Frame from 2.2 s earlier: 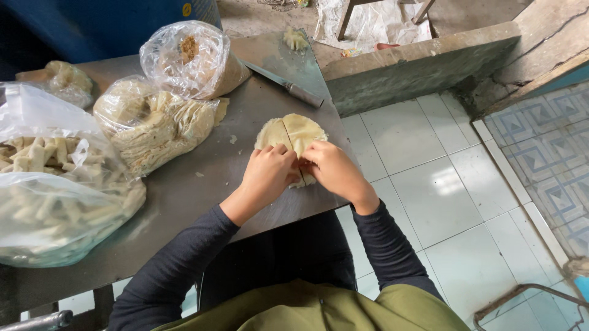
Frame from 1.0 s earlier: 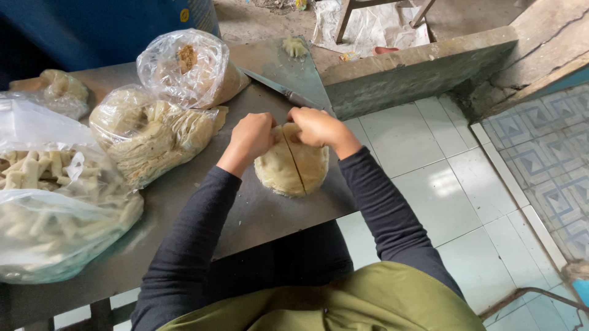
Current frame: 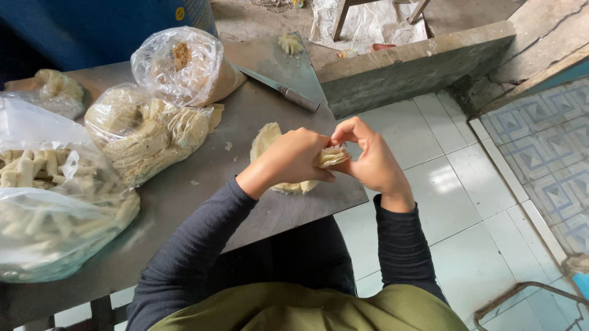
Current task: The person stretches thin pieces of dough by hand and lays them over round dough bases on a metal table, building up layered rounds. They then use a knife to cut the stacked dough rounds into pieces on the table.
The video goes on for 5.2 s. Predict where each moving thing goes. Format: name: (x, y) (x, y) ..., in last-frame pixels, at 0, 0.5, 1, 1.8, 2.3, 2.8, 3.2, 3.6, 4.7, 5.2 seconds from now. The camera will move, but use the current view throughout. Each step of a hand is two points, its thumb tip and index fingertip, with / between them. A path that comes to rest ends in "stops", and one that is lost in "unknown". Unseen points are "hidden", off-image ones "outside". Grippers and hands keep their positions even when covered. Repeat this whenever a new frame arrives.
half-round stack of dough sheets: (327, 160) (357, 166) (305, 136) (265, 157) (262, 157) (263, 157) (266, 158) (271, 156) (271, 141) (274, 152)
half-round stack of dough sheets: (268, 147) (268, 147) (268, 147) hidden hidden hidden hidden (276, 178) (277, 155) (282, 162)
left hand: (332, 181)/(328, 154) (354, 163)/(344, 144) (303, 121)/(303, 117) (265, 164)/(259, 169) (269, 169)/(250, 169) (271, 170)/(229, 159) (264, 154)/(232, 152) (271, 156)/(242, 139) (263, 146)/(251, 149) (264, 147)/(242, 121)
right hand: (326, 165)/(335, 140) (350, 158)/(359, 113) (325, 141)/(312, 131) (249, 139)/(240, 128) (251, 144)/(239, 129) (251, 148)/(239, 132) (258, 152)/(242, 136) (265, 147)/(253, 138) (291, 132)/(286, 126) (301, 97)/(310, 77)

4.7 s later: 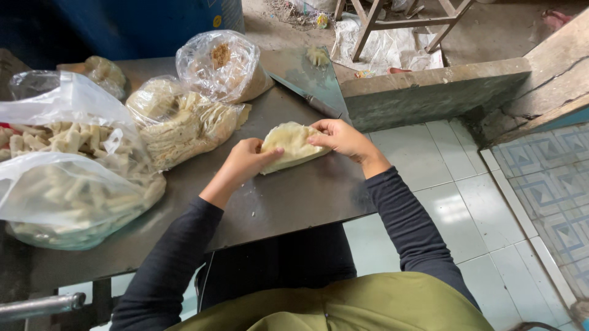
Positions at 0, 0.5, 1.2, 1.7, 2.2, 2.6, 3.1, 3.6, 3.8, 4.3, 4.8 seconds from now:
kitchen knife with dark handle: (305, 96) (305, 96) (317, 161) (300, 162) (296, 155) (298, 162) (297, 155) (296, 153) (302, 170) (298, 159) (295, 154)
left hand: (282, 151)/(270, 154) (285, 151)/(267, 126) (288, 167)/(331, 125) (275, 174)/(319, 157) (275, 180)/(322, 163) (273, 180)/(319, 161) (272, 178)/(317, 160) (269, 177)/(315, 160) (269, 178)/(315, 160) (268, 176)/(312, 158) (267, 173)/(311, 157)
right hand: (310, 141)/(305, 135) (323, 109)/(334, 92) (337, 198)/(342, 185) (321, 205)/(318, 175) (318, 204)/(314, 172) (318, 214)/(316, 180) (311, 202)/(309, 171) (300, 190)/(300, 159) (311, 215)/(312, 182) (303, 198)/(304, 167) (297, 189)/(299, 157)

